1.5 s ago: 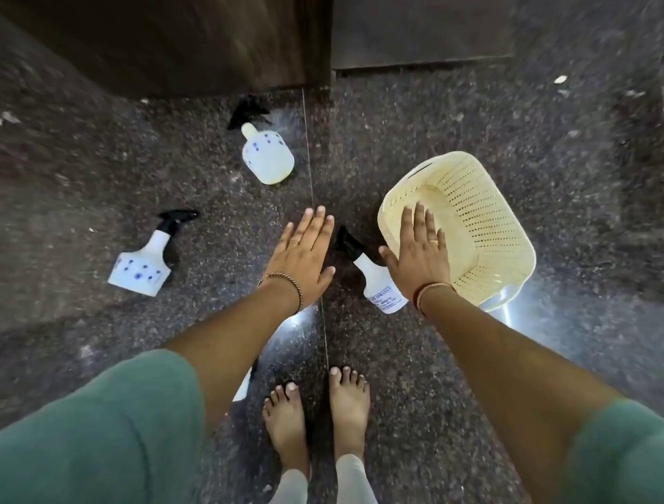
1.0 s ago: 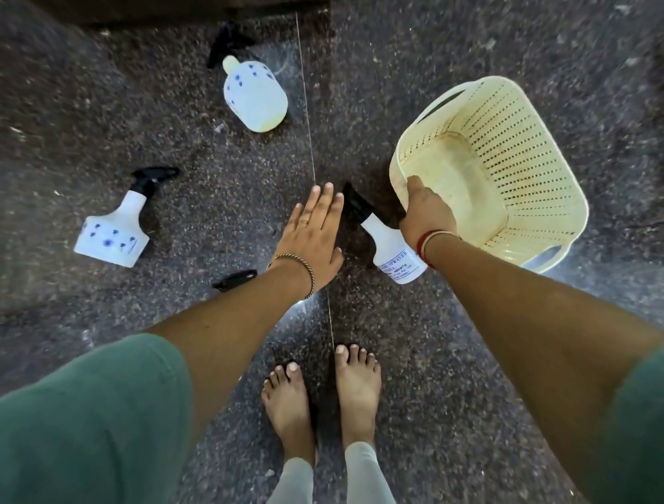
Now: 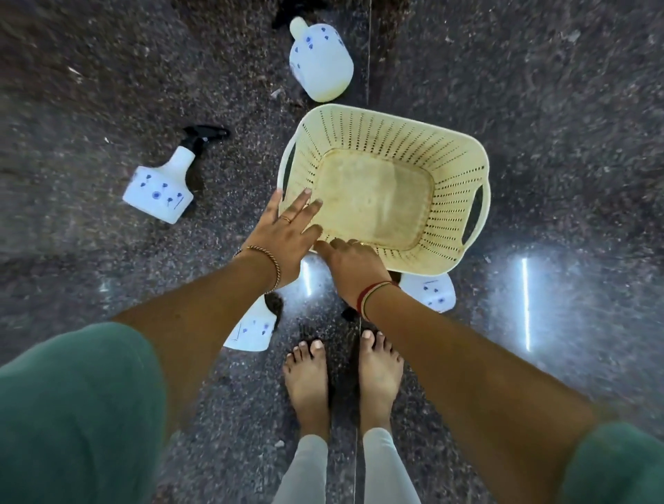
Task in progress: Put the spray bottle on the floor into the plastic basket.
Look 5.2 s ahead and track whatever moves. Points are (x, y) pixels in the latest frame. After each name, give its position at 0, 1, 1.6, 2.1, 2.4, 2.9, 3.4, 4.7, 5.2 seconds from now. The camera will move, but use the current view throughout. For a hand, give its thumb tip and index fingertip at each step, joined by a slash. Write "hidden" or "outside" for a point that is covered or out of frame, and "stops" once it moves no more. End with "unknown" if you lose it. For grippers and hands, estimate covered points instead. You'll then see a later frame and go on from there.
cream plastic basket: (384, 189) (355, 211) (344, 216) (341, 228) (338, 231) (331, 236) (298, 255) stops
white spray bottle with black trigger: (425, 291) (439, 325) (344, 331) (377, 222) (382, 230) (382, 232) (356, 241) stops
white spray bottle with black trigger: (252, 324) (252, 324) (252, 324) (252, 324) (252, 324) (252, 324) (252, 324) hidden (313, 230)
left hand: (300, 248)/(321, 219) (286, 272)/(294, 262) (286, 282)/(283, 286) (297, 293)/(288, 290) (310, 294)/(295, 282) (316, 296)/(300, 275) (249, 311)/(213, 292) unknown
right hand: (342, 262)/(321, 238) (418, 345)/(397, 324) (347, 327)/(330, 300) (378, 216)/(388, 191) (382, 231)/(385, 215) (387, 235)/(395, 213) (361, 276)/(387, 246) (350, 278)/(359, 256) (358, 234)/(357, 209)

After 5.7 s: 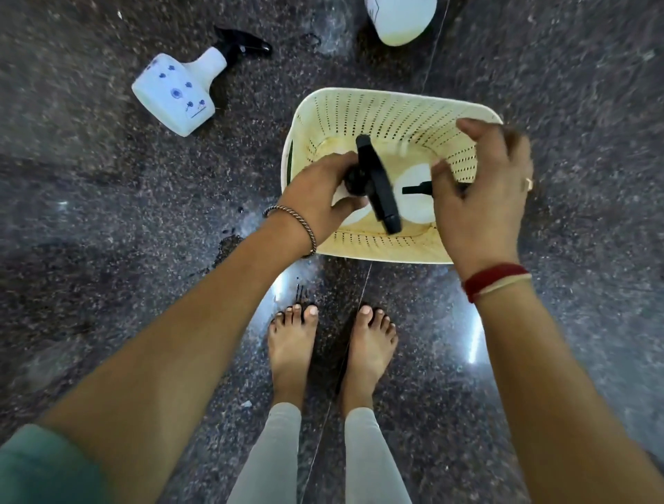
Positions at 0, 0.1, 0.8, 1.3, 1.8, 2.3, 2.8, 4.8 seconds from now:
white spray bottle with black trigger: (418, 192) (418, 192) (421, 198) (421, 203) (399, 217) (402, 210) (405, 214) (406, 214)
white spray bottle with black trigger: (351, 195) (332, 194) (337, 206) (342, 204) (341, 205) (344, 203) (345, 203) (336, 210)
white spray bottle with black trigger: (179, 90) (179, 90) (179, 90) (179, 90) (179, 90) (179, 90) (179, 90) (214, 68)
left hand: (355, 200)/(358, 170) (335, 205)/(350, 184) (315, 214)/(316, 212) (347, 207)/(339, 183) (342, 203)/(337, 181) (348, 204)/(337, 187) (342, 200)/(332, 185) outside
right hand: (442, 158)/(457, 127) (423, 169)/(446, 142) (424, 214)/(430, 168) (443, 226)/(464, 174) (448, 222)/(414, 232) (415, 205)/(444, 180) (419, 205)/(432, 207) (382, 258)/(385, 259)

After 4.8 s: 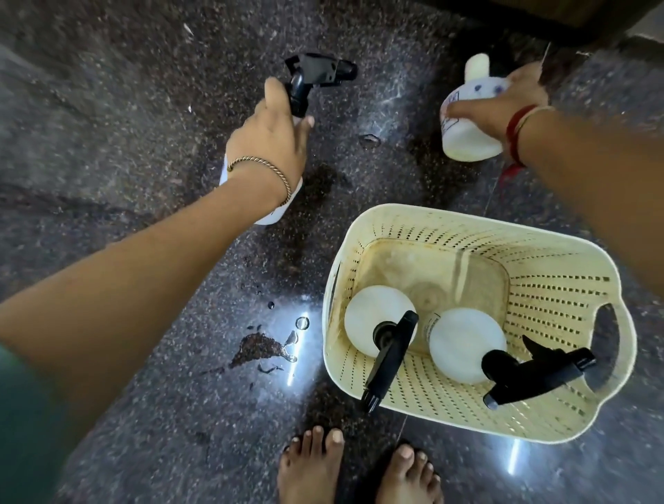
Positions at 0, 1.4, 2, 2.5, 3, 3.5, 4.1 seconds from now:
white spray bottle with black trigger: (268, 171) (553, 308) (484, 292) (457, 290) (516, 315) stops
white spray bottle with black trigger: (475, 116) outside (643, 302) (625, 290) (613, 268) (649, 290) (608, 329)
left hand: (303, 110)/(275, 98) (591, 264)/(523, 225) (504, 270)/(500, 234) (466, 277)/(459, 257) (559, 266)/(492, 199) outside (656, 338)/(653, 286)
right hand: (430, 382)/(432, 380) outside (637, 342)/outside (606, 327)/outside (602, 307)/outside (605, 361)/outside outside

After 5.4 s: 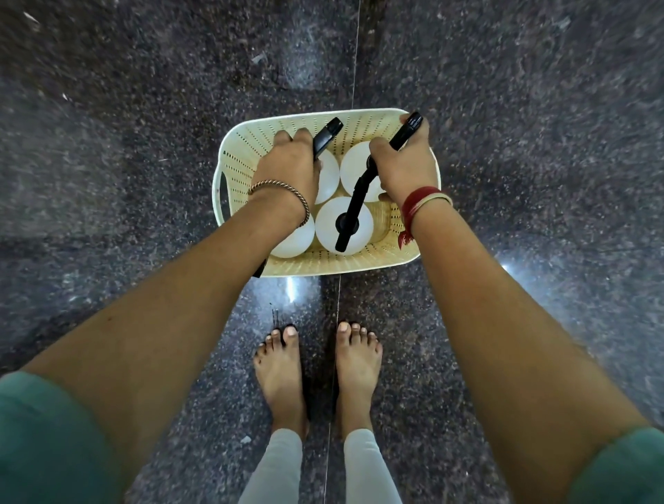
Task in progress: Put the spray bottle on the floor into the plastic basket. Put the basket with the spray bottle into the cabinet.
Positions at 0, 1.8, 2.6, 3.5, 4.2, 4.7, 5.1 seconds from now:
cream plastic basket: (327, 193) (327, 194) (332, 189) outside outside outside (636, 49)
white spray bottle with black trigger: (344, 224) (343, 225) (348, 218) (563, 49) (632, 90) (625, 104) (562, 123)
white spray bottle with black trigger: (290, 236) (285, 228) (282, 220) (447, 8) (544, 17) (539, 29) (470, 61)
white spray bottle with black trigger: (315, 176) (307, 171) (315, 151) outside outside outside outside
white spray bottle with black trigger: (366, 170) (367, 169) (381, 155) outside outside outside outside
left hand: (316, 157)/(302, 146) (233, 207)/(229, 210) (236, 192)/(222, 200) outside unknown
right hand: (378, 139)/(393, 124) (409, 228)/(399, 210) (421, 231)/(410, 216) outside outside outside outside/(659, 195)

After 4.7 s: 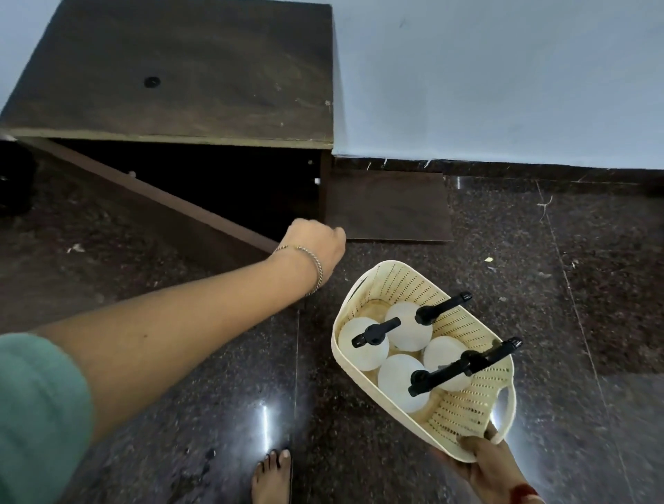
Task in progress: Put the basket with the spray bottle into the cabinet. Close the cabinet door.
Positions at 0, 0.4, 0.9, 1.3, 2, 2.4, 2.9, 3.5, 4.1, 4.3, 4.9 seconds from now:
cream plastic basket: (423, 361) (395, 366) (290, 314) (258, 274) (226, 222) (233, 200) (235, 180) (229, 175) stops
white spray bottle with black trigger: (404, 382) (382, 388) (289, 342) (260, 302) (236, 245) (240, 218) (242, 194) stops
white spray bottle with black trigger: (364, 343) (336, 355) (237, 323) (212, 284) (198, 243) (206, 216) (207, 193) (200, 190) stops
white spray bottle with black trigger: (409, 325) (378, 332) (270, 290) (241, 258) (213, 215) (222, 194) (224, 175) (222, 167) stops
white spray bottle with black trigger: (448, 362) (422, 363) (323, 308) (291, 274) (254, 217) (260, 197) (261, 176) (260, 170) stops
dark wooden cabinet door: (171, 223) (145, 253) (112, 289) (41, 300) (59, 211) (59, 211) (59, 211) (59, 211) (59, 211) (58, 278) (177, 277)
right hand: (455, 445)/(457, 404) (433, 448)/(430, 428) (341, 375)/(335, 344) (302, 331)/(302, 307) (285, 253)/(278, 248) (282, 225)/(280, 222) (279, 196)/(278, 204) (237, 214)/(255, 213) outside outside (85, 285)/(68, 267)

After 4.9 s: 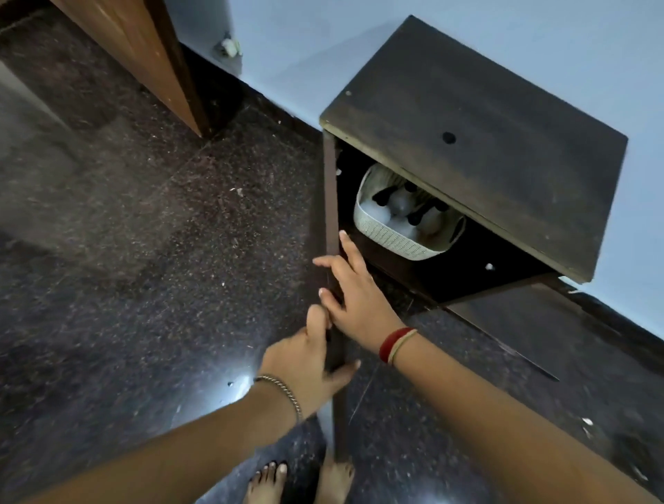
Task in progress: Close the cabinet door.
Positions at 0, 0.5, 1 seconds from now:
dark wooden cabinet door: (334, 286) (348, 235) (383, 230)
left hand: (360, 358)/(325, 331) (462, 321)/(403, 251) (400, 269)/(420, 203)
right hand: (321, 289)/(314, 265) (410, 258)/(408, 219) (481, 228)/(460, 178)

